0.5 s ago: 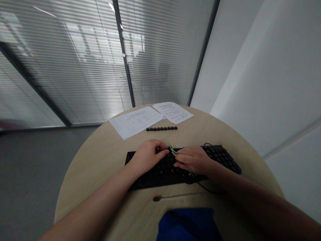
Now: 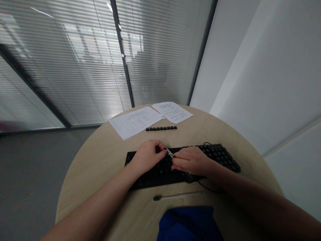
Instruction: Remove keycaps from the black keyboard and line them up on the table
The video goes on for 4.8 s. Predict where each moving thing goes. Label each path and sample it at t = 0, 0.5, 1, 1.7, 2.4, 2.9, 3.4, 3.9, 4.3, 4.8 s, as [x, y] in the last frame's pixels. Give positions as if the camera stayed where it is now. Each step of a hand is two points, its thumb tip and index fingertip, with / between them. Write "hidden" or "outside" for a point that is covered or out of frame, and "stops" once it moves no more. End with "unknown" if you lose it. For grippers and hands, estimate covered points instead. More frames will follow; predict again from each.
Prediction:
wire keycap puller with black handle: [180, 164] [187, 154] [185, 161] hidden hidden hidden [190, 131] [192, 137] [192, 139] [190, 139]
black keycap: [165, 149] [163, 145] [170, 154] [185, 130] [178, 128] stops
left hand: [166, 152]/[164, 153] [163, 148]/[160, 150] [169, 157]/[168, 157] [157, 150]/[159, 151] [153, 149]/[155, 148] [152, 148]/[155, 146] [153, 149]/[153, 150] [155, 149]/[154, 153] stops
right hand: [174, 168]/[176, 164] [180, 152]/[178, 152] [176, 159]/[174, 154] [186, 131]/[186, 130] [181, 128]/[180, 127] [186, 117]/[184, 119] [190, 131]/[188, 130] [191, 133]/[190, 138] stops

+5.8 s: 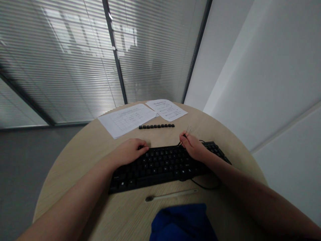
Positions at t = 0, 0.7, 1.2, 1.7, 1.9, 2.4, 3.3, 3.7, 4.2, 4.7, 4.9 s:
wire keycap puller with black handle: [184, 137] [186, 137] [189, 137] [180, 160] [179, 167] [179, 163] [179, 157] [183, 148] hidden hidden hidden
black keycap: [179, 146] [179, 145] [178, 140] [165, 147] [163, 150] [161, 149] [167, 154] [173, 145] [176, 124] stops
left hand: [149, 149]/[147, 152] [148, 148]/[146, 152] [148, 149]/[147, 152] [163, 150]/[161, 152] [164, 151]/[160, 154] [160, 150]/[156, 154] [167, 155]/[163, 158] [162, 148]/[158, 153] [155, 150]/[152, 151] stops
right hand: [181, 137]/[181, 142] [182, 139]/[181, 141] [184, 137]/[183, 138] [173, 164]/[175, 160] [171, 172]/[174, 167] [172, 166]/[174, 164] [171, 159]/[169, 152] [177, 148]/[176, 144] [178, 127]/[177, 125] [178, 127]/[177, 123] [185, 116]/[184, 120]

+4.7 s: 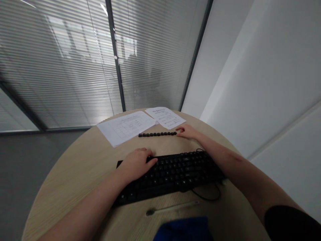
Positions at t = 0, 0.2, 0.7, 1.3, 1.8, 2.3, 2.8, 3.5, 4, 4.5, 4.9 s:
wire keycap puller with black handle: hidden hidden [191, 139] [189, 145] [188, 147] [189, 145] [191, 145] [192, 146] [192, 147] [187, 176] [184, 182]
black keycap: hidden hidden hidden hidden [184, 155] [184, 155] [184, 155] [183, 154] [182, 151] [171, 159] [168, 162]
left hand: [157, 159]/[153, 160] [157, 159]/[153, 160] [154, 157]/[151, 159] [154, 158]/[151, 160] [154, 158]/[152, 160] [155, 158]/[152, 159] [155, 158]/[152, 160] [154, 158]/[152, 159] [154, 158]/[152, 159] [169, 163]/[166, 163] [168, 165]/[165, 167]
right hand: [178, 135]/[177, 131] [185, 124]/[183, 128] [190, 138]/[188, 138] [189, 140]/[188, 145] [188, 141]/[187, 147] [186, 146]/[186, 149] [187, 147]/[186, 149] [188, 147]/[187, 149] [186, 149]/[186, 149] [180, 181]/[181, 176] [176, 186]/[178, 180]

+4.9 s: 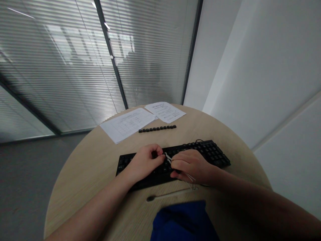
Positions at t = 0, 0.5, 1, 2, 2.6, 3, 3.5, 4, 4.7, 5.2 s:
wire keycap puller with black handle: [179, 171] [185, 155] [181, 165] hidden hidden hidden hidden [192, 130] [191, 137] [190, 136]
black keycap: [164, 153] [161, 148] [168, 155] [184, 131] [178, 126] stops
left hand: [164, 157]/[162, 159] [160, 150]/[157, 153] [165, 157]/[163, 158] [157, 153]/[158, 150] stops
right hand: [170, 175]/[174, 170] [179, 156]/[179, 157] [175, 159]/[173, 156] [185, 132]/[185, 130] [179, 128]/[179, 126] [179, 128]/[178, 126] [180, 122]/[179, 120] [191, 125]/[189, 129] [189, 131]/[189, 135] [188, 133]/[188, 137]

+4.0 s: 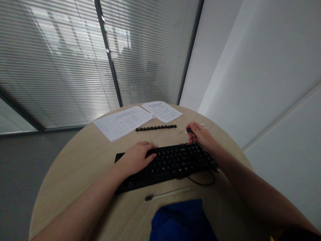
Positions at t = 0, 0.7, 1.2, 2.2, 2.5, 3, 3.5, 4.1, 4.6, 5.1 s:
wire keycap puller with black handle: [190, 130] [188, 137] [187, 136] [187, 135] [186, 136] [190, 135] [194, 135] [181, 167] [175, 167] [180, 156]
black keycap: hidden hidden [183, 145] [183, 145] [183, 145] [183, 145] [182, 140] [165, 152] [162, 151] [162, 149]
left hand: [155, 154]/[157, 150] [155, 154]/[157, 150] [155, 154]/[157, 150] [155, 154]/[157, 150] [155, 154]/[157, 149] [155, 154]/[157, 149] [155, 154]/[157, 150] [166, 154]/[162, 154] [164, 154]/[161, 152] [164, 152]/[161, 151]
right hand: [190, 125]/[187, 129] [187, 132]/[186, 135] [186, 134]/[185, 137] [184, 135]/[184, 138] [183, 137]/[182, 139] [186, 136]/[185, 138] [189, 135]/[188, 138] [174, 167]/[176, 169] [168, 172]/[173, 169] [179, 152]/[171, 150]

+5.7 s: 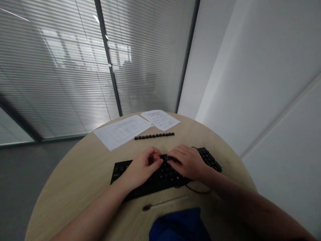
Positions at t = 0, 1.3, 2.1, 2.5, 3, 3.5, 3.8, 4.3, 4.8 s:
wire keycap puller with black handle: [176, 161] hidden [186, 128] [198, 135] [192, 142] stops
black keycap: [165, 157] [176, 133] stops
left hand: [162, 161]/[161, 158] [147, 156]/[148, 157] [147, 156]/[148, 157] [147, 157]/[147, 158] [147, 158]/[146, 160] stops
right hand: [171, 160]/[170, 156] [178, 135]/[177, 133] [182, 125]/[181, 127] [199, 129]/[193, 134] [191, 138]/[189, 143] [188, 139]/[186, 144] stops

